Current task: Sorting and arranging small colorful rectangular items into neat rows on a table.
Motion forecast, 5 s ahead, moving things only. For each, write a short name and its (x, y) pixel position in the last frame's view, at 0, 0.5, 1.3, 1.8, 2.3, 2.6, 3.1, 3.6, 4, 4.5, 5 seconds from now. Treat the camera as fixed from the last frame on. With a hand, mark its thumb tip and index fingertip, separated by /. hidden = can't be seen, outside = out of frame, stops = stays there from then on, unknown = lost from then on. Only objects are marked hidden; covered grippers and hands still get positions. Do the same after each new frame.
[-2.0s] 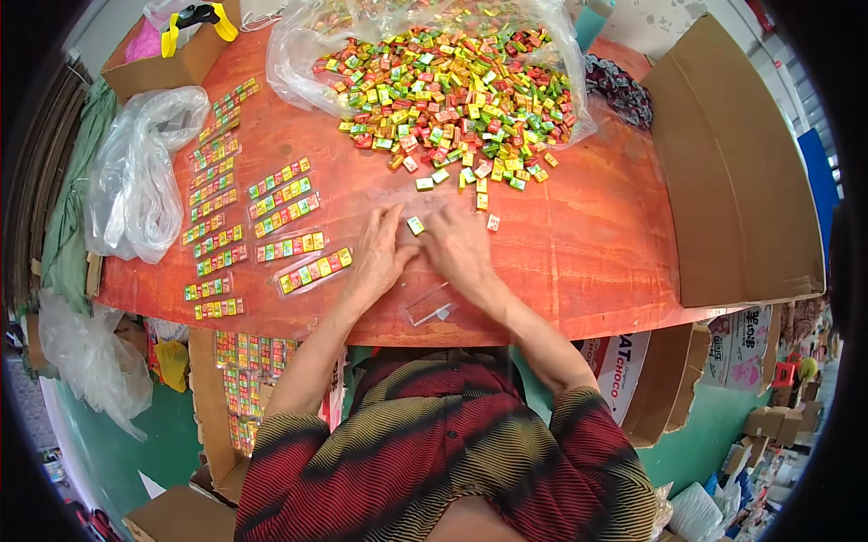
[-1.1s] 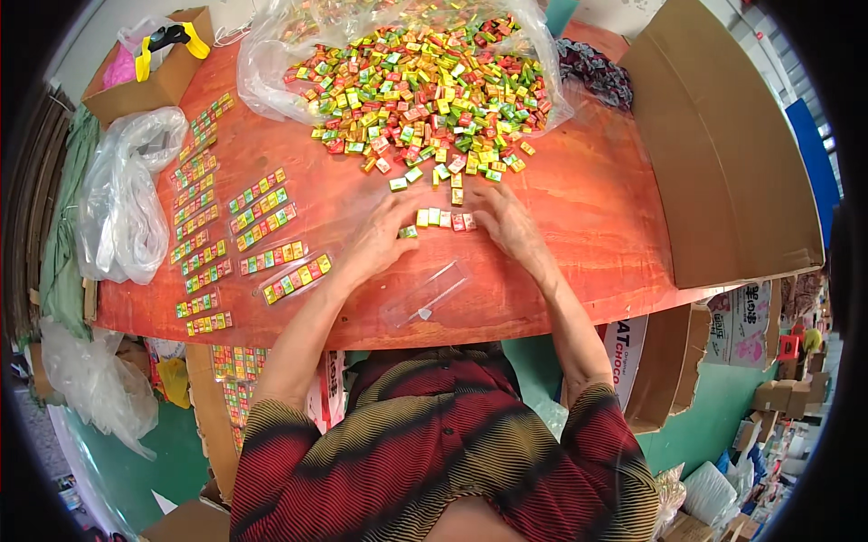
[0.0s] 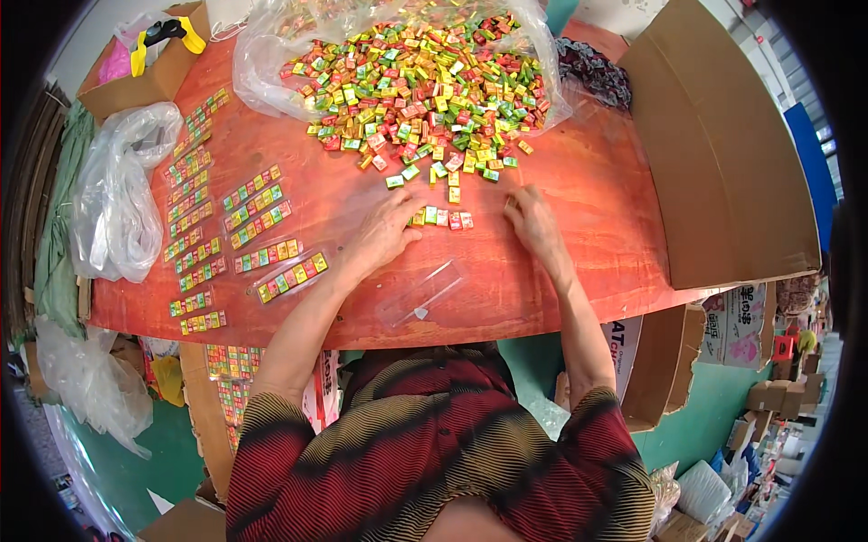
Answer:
clear plastic tray: (423, 293) (423, 293) (423, 293) (423, 293) (423, 293) (423, 293) (423, 293) (439, 292) stops
row of colorful wrapped candies: (442, 218) (450, 217) (460, 222) (457, 234) (458, 231) (452, 230) (456, 233) (456, 232) (456, 230) (455, 235) (442, 272)
left hand: (421, 238)/(428, 202) (443, 235)/(444, 200) (449, 236)/(449, 209) (455, 246)/(453, 222) (454, 249)/(452, 214) (431, 245)/(433, 201) (434, 247)/(437, 211) (430, 253)/(429, 215) (446, 247)/(452, 217) (445, 243)/(449, 225) (430, 277)/(437, 257)
right hand: (508, 209)/(511, 195) (471, 237)/(470, 207) (478, 239)/(477, 210) (471, 245)/(470, 225) (474, 246)/(473, 221) (493, 246)/(494, 210) (479, 251)/(481, 217) (463, 313)/(461, 289) (475, 245)/(474, 219) (471, 247)/(468, 225) (455, 282)/(458, 264)

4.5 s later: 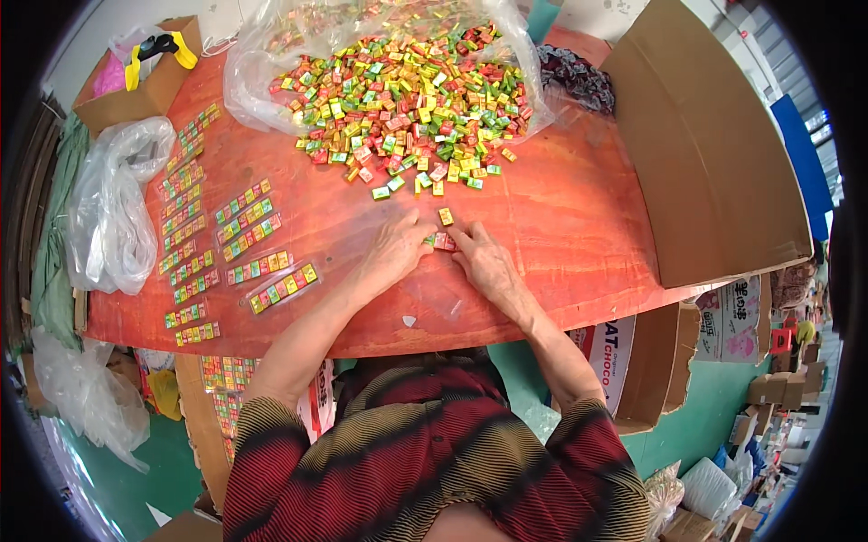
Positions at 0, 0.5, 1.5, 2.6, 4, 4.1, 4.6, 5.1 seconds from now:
clear plastic tray: (431, 298) (431, 298) (432, 274) (428, 284) (270, 248) (266, 234) (251, 213) (251, 213)
row of colorful wrapped candies: (442, 241) (431, 279) (431, 275) (428, 285) hidden hidden (251, 213) (251, 213)
clear tray filled with candies: (282, 287) (282, 287) (282, 287) (282, 287) (258, 235) (256, 229) (246, 196) (246, 196)
left hand: (433, 250)/(436, 232) (418, 284)/(425, 264) (418, 263)/(432, 234) (428, 309)/(422, 262) (303, 254)/(280, 229) (293, 242)/(274, 217) (254, 223)/(242, 200) (440, 227)/(450, 204)
right hand: (459, 253)/(455, 231) (443, 288)/(446, 270) (452, 307)/(452, 278) (440, 334)/(457, 280) (297, 251)/(281, 226) (290, 237)/(279, 214) (488, 181)/(483, 168) (531, 107)/(557, 95)

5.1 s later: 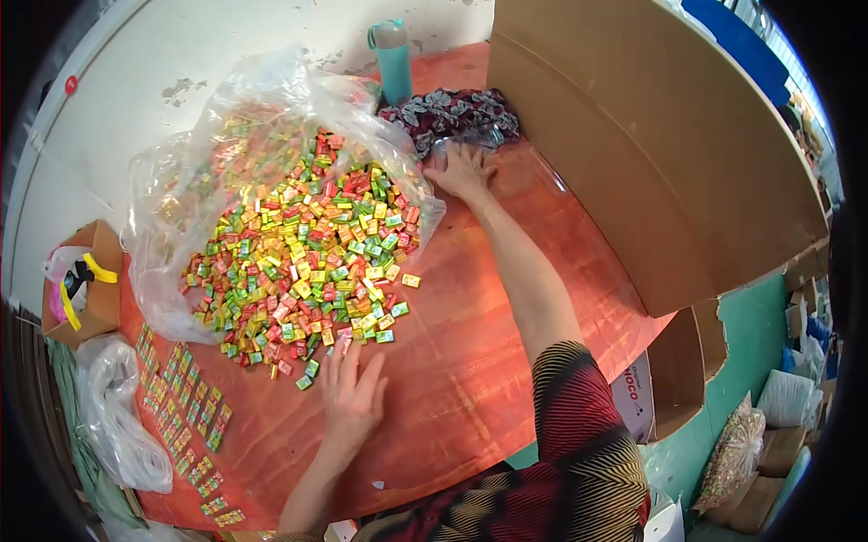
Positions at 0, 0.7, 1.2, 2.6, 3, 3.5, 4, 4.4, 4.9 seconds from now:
clear plastic tray: hidden (484, 332) (478, 385) (379, 444) (388, 436) (389, 446) stops
clear plastic tray: hidden (450, 259) (460, 330) (417, 425) (386, 449) stops
clear plastic tray: (475, 144) (521, 160) (497, 256) (505, 273) stops
left hand: (377, 379)/(375, 355) (471, 315)/(462, 276) (461, 373)/(459, 357) (385, 465)/(379, 452) (396, 459)/(390, 446) (387, 443)/(369, 421) (336, 339)/(323, 318) (329, 394)/(321, 374) (327, 392)/(322, 375)
right hand: (428, 178)/(451, 146) (517, 181)/(528, 156) (509, 264)/(503, 239) (448, 414)/(433, 402) (451, 355)/(440, 335) (431, 403)/(419, 381) (342, 315)/(324, 297) (403, 340)/(383, 332) (346, 392)/(335, 380)

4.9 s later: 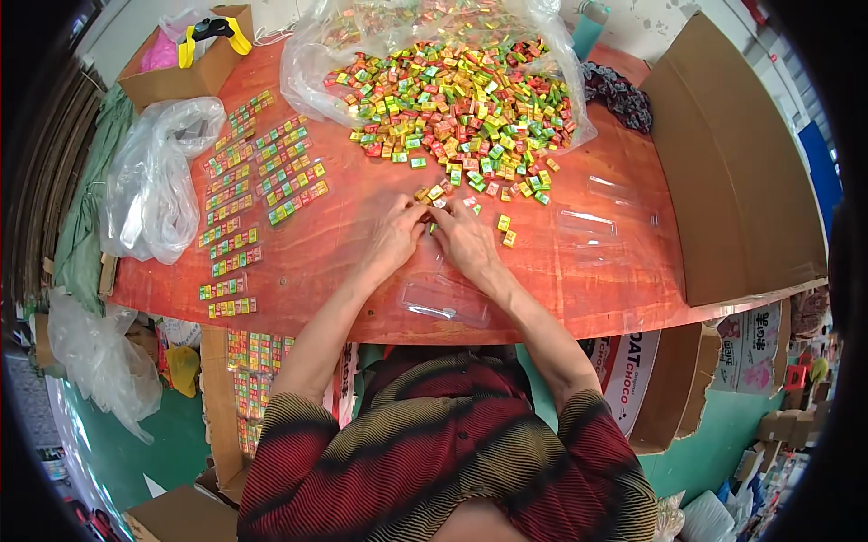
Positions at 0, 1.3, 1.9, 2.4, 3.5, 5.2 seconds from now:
row of colorful wrapped candies: hidden (463, 235) (476, 234) (474, 234) (480, 235) (482, 236)
left hand: (421, 225)/(428, 207) (461, 250)/(461, 224) (475, 246)/(476, 225) (477, 248)/(477, 227) (475, 248)/(476, 226) (453, 259)/(450, 227)
right hand: (441, 231)/(439, 216) (487, 236)/(489, 225) (500, 248)/(493, 224) (507, 232)/(497, 212) (507, 240)/(509, 225) (507, 299)/(503, 275)

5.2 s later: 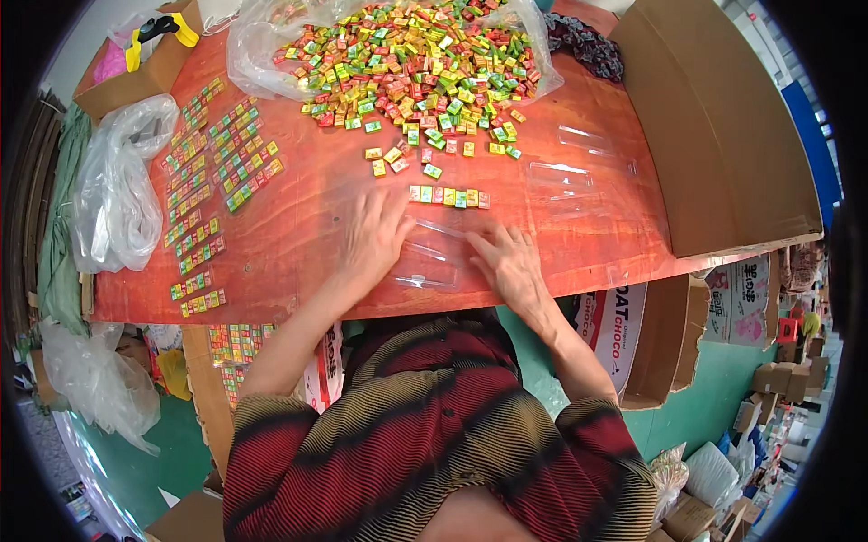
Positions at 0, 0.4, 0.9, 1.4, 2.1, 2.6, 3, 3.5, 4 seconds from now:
clear plastic tray: (420, 272) (428, 276) (419, 278) (419, 278) (417, 276) (398, 272) (377, 272) stops
row of colorful wrapped candies: (449, 196) (449, 196) (446, 189) (419, 270) (420, 275) (398, 272) (381, 273) stops
left hand: (420, 224)/(414, 191) (423, 250)/(417, 223) (436, 201)/(439, 182) (408, 281)/(412, 255) (423, 312)/(414, 261) (414, 318)/(398, 264) (380, 201)/(374, 181) (401, 184)/(395, 172) (413, 193)/(409, 170)
right hand: (481, 261)/(474, 237) (500, 233)/(495, 209) (461, 206)/(451, 179) (438, 285)/(437, 255) (426, 331)/(440, 275) (417, 323)/(416, 272) (404, 181)/(401, 165) (454, 232)/(452, 215) (444, 180)/(438, 169)

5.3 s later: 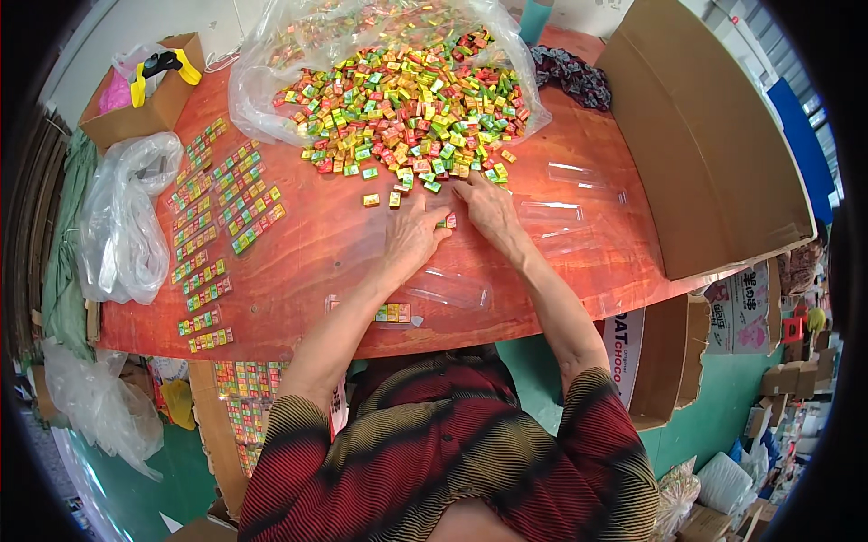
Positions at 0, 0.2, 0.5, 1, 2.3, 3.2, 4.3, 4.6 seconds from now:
row of colorful wrapped candies: (448, 221) (446, 221) (456, 219) (464, 218) (455, 220) (451, 220) (445, 285) (450, 280)
left hand: (450, 235)/(449, 211) (447, 234)/(447, 212) (452, 231)/(453, 209) (453, 231)/(455, 211) (450, 232)/(451, 210) (430, 234)/(440, 207) (443, 317)/(427, 268) (452, 309)/(441, 254)
right hand: (466, 199)/(461, 190) (477, 219)/(470, 211) (475, 223)/(472, 203) (509, 196)/(508, 191) (471, 233)/(465, 208) (476, 236)/(473, 207) (453, 345)/(473, 289) unknown

